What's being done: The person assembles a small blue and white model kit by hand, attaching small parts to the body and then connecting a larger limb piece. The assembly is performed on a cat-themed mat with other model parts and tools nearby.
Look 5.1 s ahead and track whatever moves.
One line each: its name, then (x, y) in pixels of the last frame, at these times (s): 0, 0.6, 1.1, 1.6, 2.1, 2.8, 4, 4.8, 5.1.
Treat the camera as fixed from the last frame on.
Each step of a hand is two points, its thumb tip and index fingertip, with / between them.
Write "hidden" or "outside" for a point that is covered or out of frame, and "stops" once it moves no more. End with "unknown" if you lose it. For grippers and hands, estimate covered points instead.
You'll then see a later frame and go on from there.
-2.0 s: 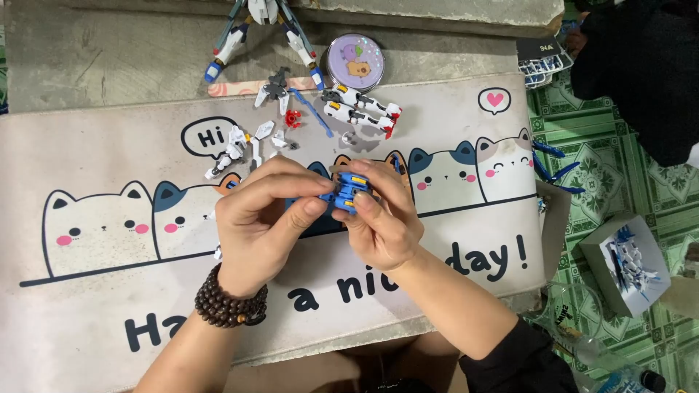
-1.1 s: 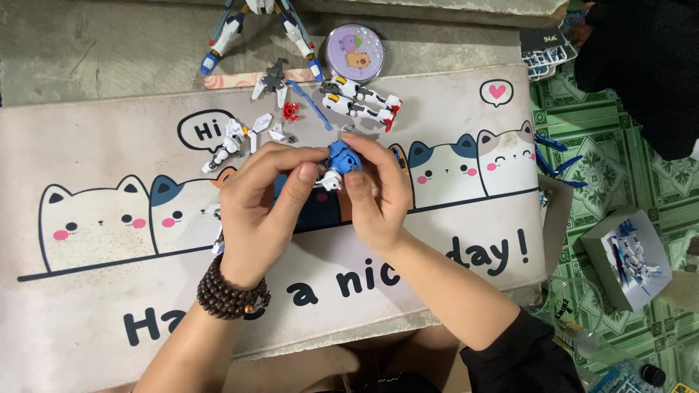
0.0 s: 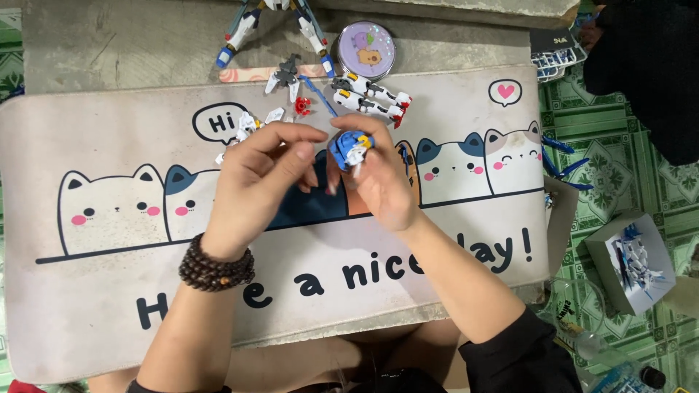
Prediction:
blue model torso with white head: (351, 150) (350, 149) (352, 150) (353, 148) (355, 154) (368, 147) (332, 180) (336, 156) (335, 153)
small blue armor piece: hidden (334, 155) (334, 157) (334, 158) (333, 160) (332, 162) (302, 149) (311, 145) (320, 148)
left hand: (306, 148)/(319, 138) (331, 157)/(334, 150) (333, 162)/(334, 161) (334, 162)/(333, 160) (336, 167)/(335, 168) (328, 160)/(324, 136) (284, 137)/(313, 142) (293, 135)/(303, 145) (307, 138)/(310, 133)
right hand: (376, 153)/(338, 118) (377, 138)/(341, 127) (373, 139)/(342, 129) (373, 137)/(343, 129) (377, 145)/(346, 134) (394, 145)/(361, 125) (317, 208)/(339, 158) (363, 135)/(332, 136) (365, 133)/(333, 139)

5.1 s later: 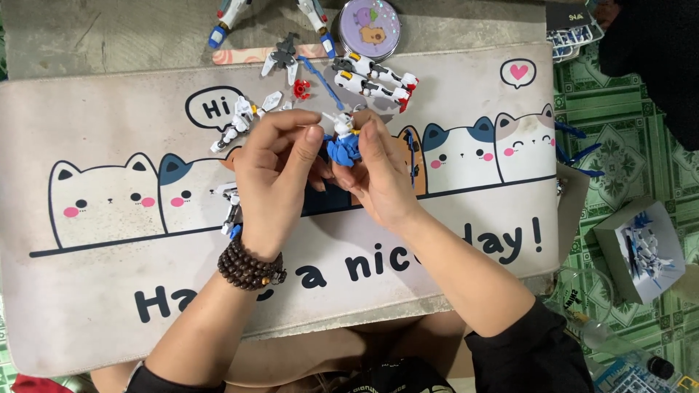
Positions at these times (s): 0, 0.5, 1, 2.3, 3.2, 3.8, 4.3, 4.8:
blue model torso with white head: (343, 143) (344, 138) (344, 135) (345, 134) (347, 129) (346, 140) stops
left hand: (313, 127)/(316, 121) (313, 127)/(324, 122) (316, 128)/(325, 123) (322, 127)/(329, 124) (332, 150)/(330, 114) (334, 145)/(340, 123) (333, 148)/(339, 126) (311, 132)/(322, 120)
right hand: (375, 121)/(341, 127) (377, 123)/(349, 124) (377, 120)/(350, 135) (381, 110)/(358, 158) (381, 111)/(362, 142) (375, 124)/(356, 139) stops

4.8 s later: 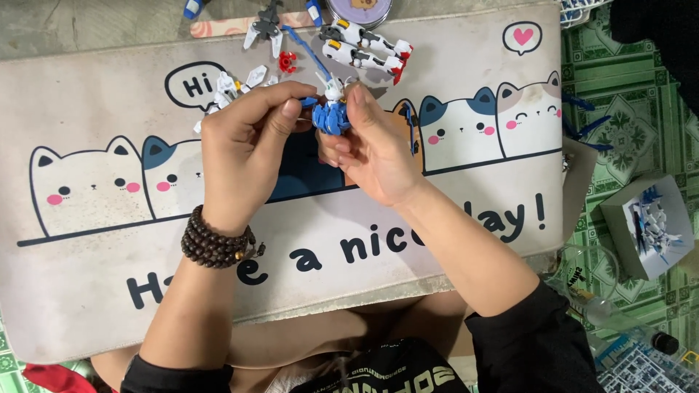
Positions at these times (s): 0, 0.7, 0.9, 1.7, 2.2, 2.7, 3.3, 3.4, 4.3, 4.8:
left hand: (296, 106)/(309, 92) (304, 105)/(312, 93) (307, 107)/(313, 92) (303, 104)/(312, 95) (302, 101)/(309, 94) (298, 96)/(314, 93) (303, 101)/(319, 97) (303, 101)/(321, 99) (305, 93)/(321, 100) (306, 97)/(321, 106)
right hand: (354, 94)/(343, 113) (354, 91)/(336, 113) (354, 91)/(336, 111) (353, 90)/(334, 113) (348, 92)/(329, 124) (355, 87)/(329, 119) (357, 85)/(326, 117) (355, 87)/(322, 115) (352, 89)/(314, 107) (348, 94)/(315, 109)

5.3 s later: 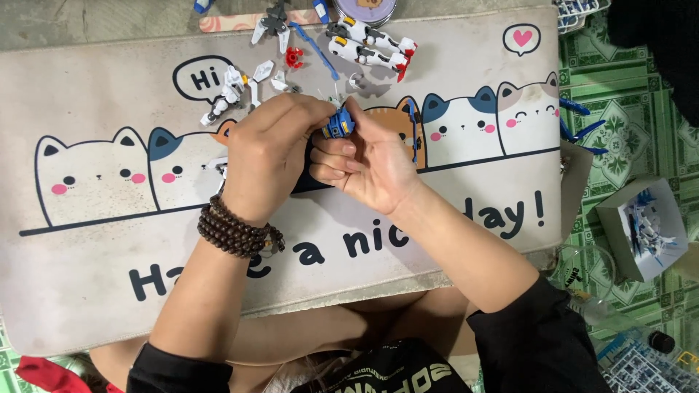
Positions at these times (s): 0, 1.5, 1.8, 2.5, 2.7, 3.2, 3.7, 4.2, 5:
blue model torso with white head: (337, 121) (339, 118) (341, 118) (339, 123) (338, 124) (347, 125) (351, 129) (344, 125) (348, 124)
left hand: (320, 105)/(335, 111) (315, 98)/(329, 102) (321, 103)/(335, 106) (318, 107)/(337, 111) (318, 109)/(336, 114) (326, 117)/(344, 114) (330, 131)/(334, 108) (305, 111)/(319, 91) (315, 120)/(322, 101)
right hand: (354, 97)/(324, 117) (358, 94)/(331, 125) (357, 95)/(326, 119) (358, 98)/(320, 122) (359, 99)/(318, 122) (377, 101)/(335, 100) (361, 144)/(356, 107) (335, 156)/(351, 95) (334, 154)/(344, 91)

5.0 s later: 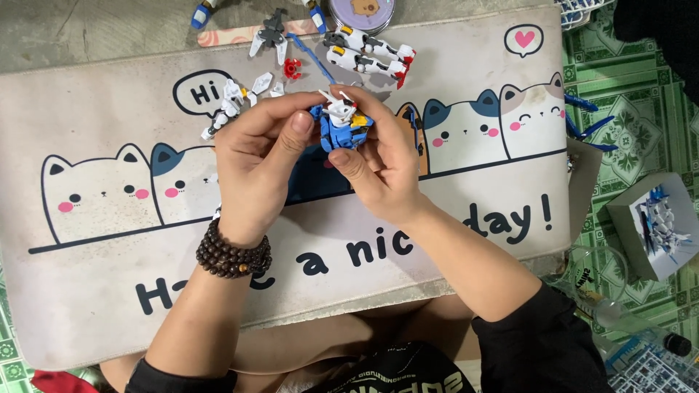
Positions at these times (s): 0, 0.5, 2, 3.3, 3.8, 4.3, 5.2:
blue model torso with white head: (343, 124) (343, 126) (356, 120) (399, 108) (374, 101) (377, 110) (344, 106)
small blue armor piece: (316, 111) (317, 113) (311, 107) (332, 154) stops
blue and white model part: hidden hidden hidden (229, 162) (229, 162) (229, 162) (254, 146)
left hand: (309, 121)/(317, 102) (311, 126)/(317, 104) (306, 123)/(309, 96) (315, 216)/(311, 176) unknown
right hand: (330, 154)/(339, 92) (330, 157)/(344, 92) (362, 138)/(358, 75) (398, 125)/(408, 73) (374, 122)/(387, 83) (376, 129)/(387, 85) (365, 107)/(319, 94)

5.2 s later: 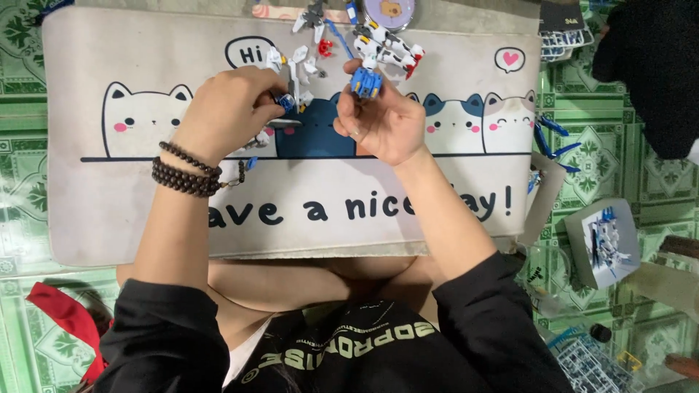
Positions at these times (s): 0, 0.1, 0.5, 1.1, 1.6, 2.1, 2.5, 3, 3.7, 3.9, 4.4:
blue model torso with white head: (367, 79) (371, 77) (374, 76) (361, 73) (369, 71) (368, 73) (371, 79) (370, 79) (399, 66) (365, 100) (364, 175)
blue and white model part: (286, 103) (290, 103) (293, 98) (326, 55) (355, 63) (355, 69) (355, 78) (355, 80) (273, 54) (262, 107) (259, 112)
left hand: (274, 108)/(280, 92) (277, 104)/(279, 95) (277, 90)/(274, 84) (327, 60)/(331, 46) (344, 71)/(360, 43) (343, 74)/(359, 47) (342, 82)/(362, 58) (343, 85)/(362, 61) (270, 66)/(273, 40) (261, 115)/(265, 92) (280, 172)/(276, 136)
right hand: (383, 82)/(349, 66) (386, 76)/(354, 63) (392, 77)/(357, 60) (377, 86)/(352, 63) (372, 83)/(370, 55) (375, 87)/(365, 54) (373, 88)/(360, 63) (374, 89)/(361, 65) (393, 79)/(395, 50) (357, 113)/(365, 84) (357, 191)/(365, 167)

